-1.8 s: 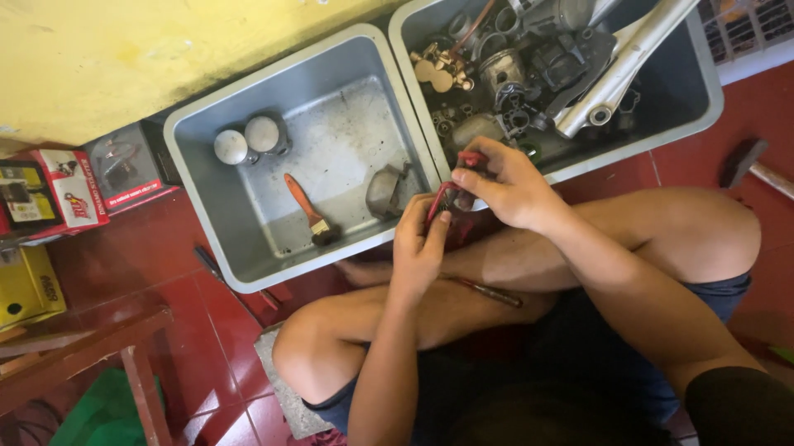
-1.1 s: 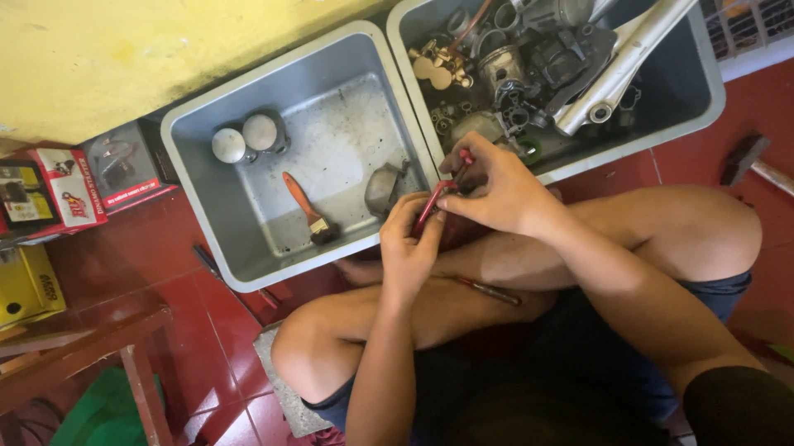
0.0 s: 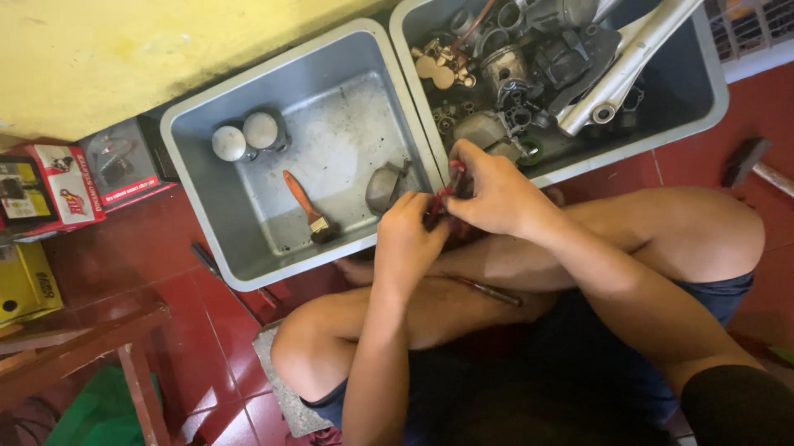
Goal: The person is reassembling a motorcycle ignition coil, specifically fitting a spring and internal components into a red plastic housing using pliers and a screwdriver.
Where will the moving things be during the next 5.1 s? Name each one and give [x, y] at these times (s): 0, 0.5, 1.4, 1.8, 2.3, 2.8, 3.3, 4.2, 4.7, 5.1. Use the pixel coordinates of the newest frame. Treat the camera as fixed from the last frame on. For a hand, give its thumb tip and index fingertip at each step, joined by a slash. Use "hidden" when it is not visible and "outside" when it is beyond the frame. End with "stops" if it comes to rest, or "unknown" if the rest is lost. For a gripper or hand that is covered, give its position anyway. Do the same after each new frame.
red clamp tool with T-handles: [445, 193] [443, 188] [400, 187] [411, 213] [417, 240] stops
small metal coil spring: hidden hidden [422, 192] [422, 211] [423, 233] [425, 238] [422, 233] stops
left hand: [449, 219]/[437, 213] [442, 210]/[434, 199] [414, 201]/[409, 194] [404, 197]/[391, 175] [389, 196]/[398, 225] [375, 203]/[389, 231] [380, 203]/[395, 232] [373, 204]/[388, 234] [372, 199]/[385, 231] [377, 195]/[391, 227]
right hand: [447, 205]/[455, 177] [456, 191]/[459, 166] [430, 206]/[425, 195] [437, 218]/[437, 208] [438, 237]/[436, 232] [436, 238]/[429, 236] [437, 231]/[428, 228] [438, 244]/[427, 234] stops

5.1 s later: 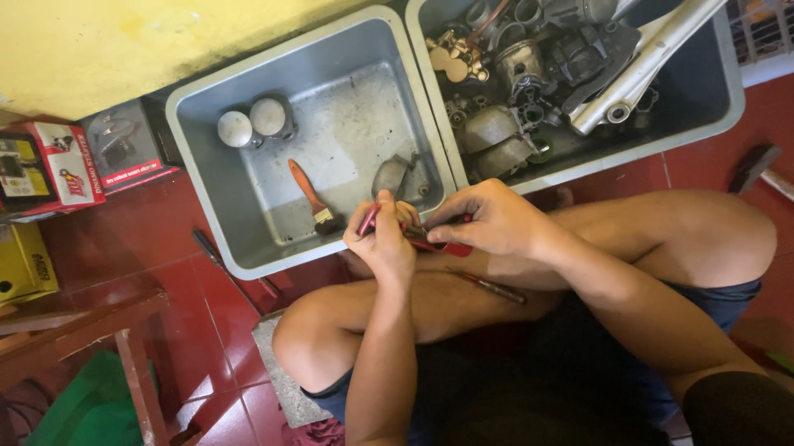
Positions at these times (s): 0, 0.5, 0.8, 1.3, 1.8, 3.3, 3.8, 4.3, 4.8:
red clamp tool with T-handles: [419, 240] [420, 238] [421, 236] [417, 228] [419, 224] [432, 227] [438, 231] [449, 255] [446, 249]
small metal coil spring: [423, 232] [422, 229] [423, 227] [426, 227] [428, 224] [442, 220] [444, 222] [453, 239] [451, 234]
left hand: [381, 190]/[394, 223] [376, 189]/[391, 220] [385, 190]/[398, 221] [395, 184]/[400, 213] [396, 175]/[404, 219] [399, 196]/[419, 195] [405, 202]/[416, 186] [408, 203]/[428, 185] [416, 198]/[410, 183]
right hand: [438, 241]/[429, 228] [435, 237]/[429, 228] [439, 234]/[428, 226] [440, 242]/[429, 228] [439, 239]/[428, 230] [457, 237]/[443, 222] [457, 235]/[445, 221] [464, 249]/[445, 229] [458, 251]/[450, 229]

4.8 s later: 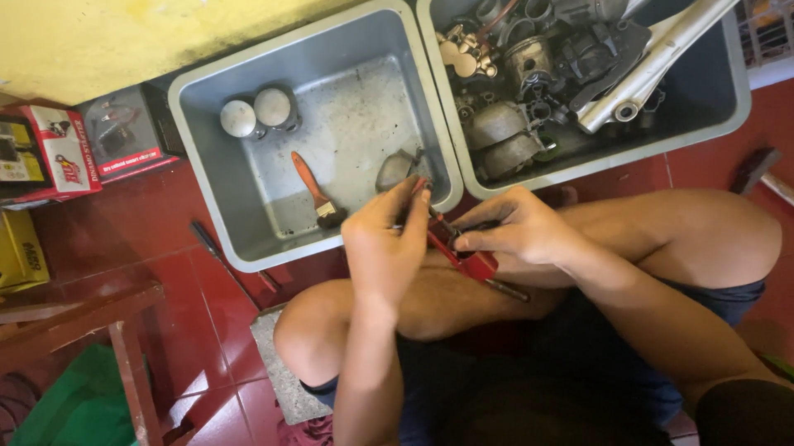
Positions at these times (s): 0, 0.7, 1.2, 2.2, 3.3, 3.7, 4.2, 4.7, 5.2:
red clamp tool with T-handles: [452, 248] [458, 255] [460, 259] [454, 243] [430, 236] [466, 228] [471, 214] [469, 220] [476, 216]
small metal coil spring: [455, 233] [462, 243] [462, 244] [458, 231] [485, 221] [508, 174] [500, 164] [496, 168] [509, 159]
left hand: [424, 195]/[419, 180] [434, 227]/[438, 206] [453, 197]/[450, 190] [439, 178]/[431, 173] [395, 195]/[382, 208] [433, 214]/[416, 174] [430, 217]/[433, 193] [426, 241]/[416, 170] [434, 233]/[420, 182]
right hand: [462, 250]/[454, 229] [471, 261]/[462, 239] [469, 266]/[465, 249] [460, 250]/[459, 232] [481, 232]/[485, 212] [495, 185]/[500, 170] [486, 176]/[492, 163] [488, 181]/[489, 170] [497, 172]/[499, 157]

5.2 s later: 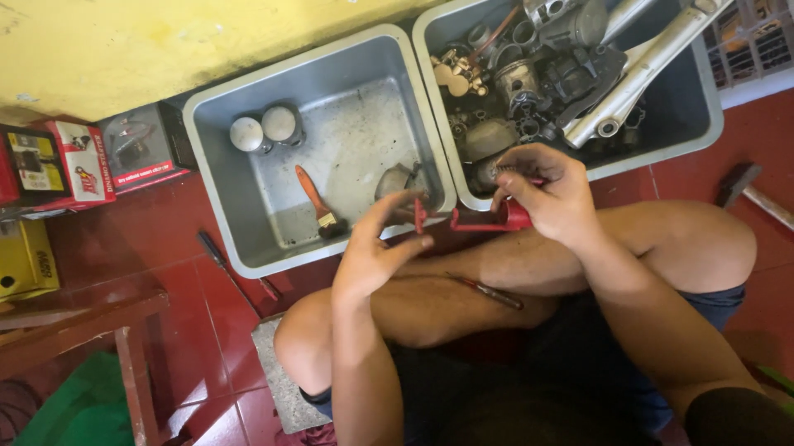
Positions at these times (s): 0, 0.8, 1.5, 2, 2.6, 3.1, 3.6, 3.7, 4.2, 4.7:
red clamp tool with T-handles: [474, 224] [472, 224] [461, 226] [427, 211] [418, 207] [418, 209] [420, 214] [421, 213] [423, 216] [424, 219]
small metal coil spring: [506, 170] [504, 170] [494, 175] [472, 190] [440, 211] [434, 214] [443, 212] [443, 211] [447, 212] [452, 209]
left hand: [434, 241]/[420, 192] [422, 225]/[420, 225] [393, 195]/[408, 193] [401, 198]/[398, 185] [406, 200]/[408, 200] [410, 201]/[416, 203] [404, 202]/[405, 192] [404, 204]/[396, 188] [405, 203]/[390, 183] [403, 207]/[400, 193]
right hand: [494, 182]/[496, 167] [495, 182]/[496, 169] [484, 187]/[484, 174] [478, 196]/[480, 179] [450, 221]/[450, 207] [448, 224]/[442, 210] [450, 216]/[446, 205] [450, 215]/[447, 205] [447, 225]/[448, 209] [447, 214]/[448, 206]

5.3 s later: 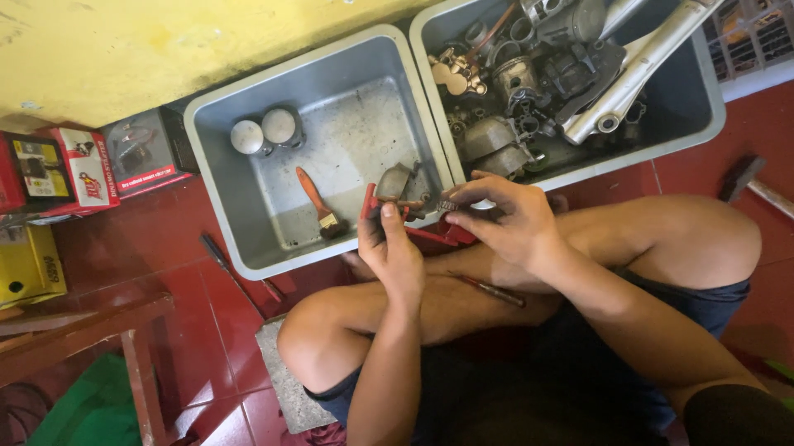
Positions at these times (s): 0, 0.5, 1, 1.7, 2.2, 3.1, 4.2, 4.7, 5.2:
red clamp tool with T-handles: [416, 221] [419, 213] [433, 227] [427, 238] [429, 236] [430, 255] [404, 248] [354, 291] [341, 291]
small metal coil spring: [448, 206] [446, 212] [452, 214] [452, 227] [453, 221] [453, 260] [425, 226] [334, 273] [305, 275]
left hand: [390, 204]/[383, 191] [403, 206]/[405, 204] [418, 213]/[416, 213] [451, 232]/[446, 221] [455, 230]/[452, 213] [449, 263]/[449, 254] [429, 235]/[422, 220] [327, 270]/[323, 263] [291, 280]/[296, 268]
right hand: [447, 219]/[454, 201] [443, 228]/[448, 209] [449, 227]/[464, 203] [452, 235]/[448, 218] [460, 224]/[457, 214] [459, 270]/[454, 255] [487, 274]/[497, 276] [458, 291]/[454, 270] [369, 192]/[370, 195]

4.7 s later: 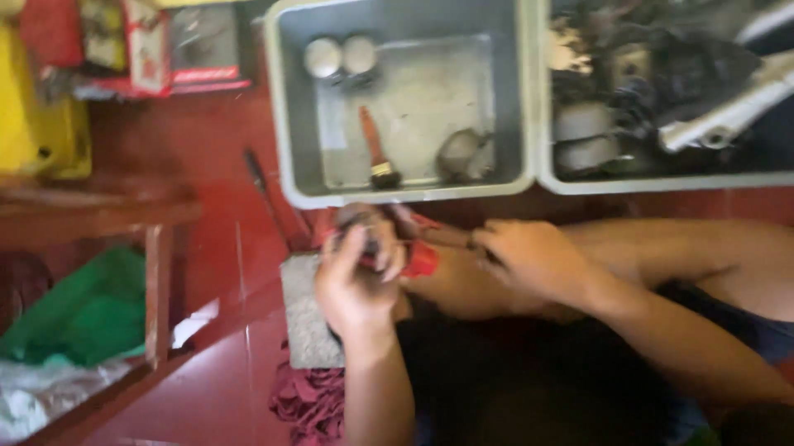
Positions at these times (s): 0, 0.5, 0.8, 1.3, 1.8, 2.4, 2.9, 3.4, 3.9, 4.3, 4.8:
red clamp tool with T-handles: [385, 251] [365, 252] [381, 244] [389, 242] [396, 208] [402, 202] [405, 201] [404, 201] [401, 202] [410, 206] [409, 211]
small metal coil spring: [366, 230] [330, 231] [369, 230] [371, 234] [397, 207] [418, 200] [419, 199] [416, 198] [432, 203] [443, 204] [442, 213]
long screwdriver with dark handle: [264, 192] [264, 192] [414, 85] [366, 62] [515, 185] [563, 174] [543, 182] [548, 182] [563, 180] [596, 134] [602, 107]
left hand: [358, 227]/[355, 218] [316, 235]/[321, 224] [358, 236]/[362, 219] [363, 240]/[371, 223] [380, 204]/[396, 191] [409, 206]/[414, 188] [411, 202]/[417, 184] [407, 201]/[410, 181] [423, 210]/[427, 194] [438, 215]/[441, 198] [432, 220]/[442, 199]
right hand: [484, 266]/[482, 243] [401, 153]/[401, 157] [415, 125]/[415, 131] [386, 118]/[372, 108] [541, 228]/[520, 199] [532, 231]/[514, 186] [537, 227]/[511, 186] [548, 221]/[516, 183] [536, 231]/[515, 182] [549, 198]/[531, 177] [555, 196]/[519, 169]

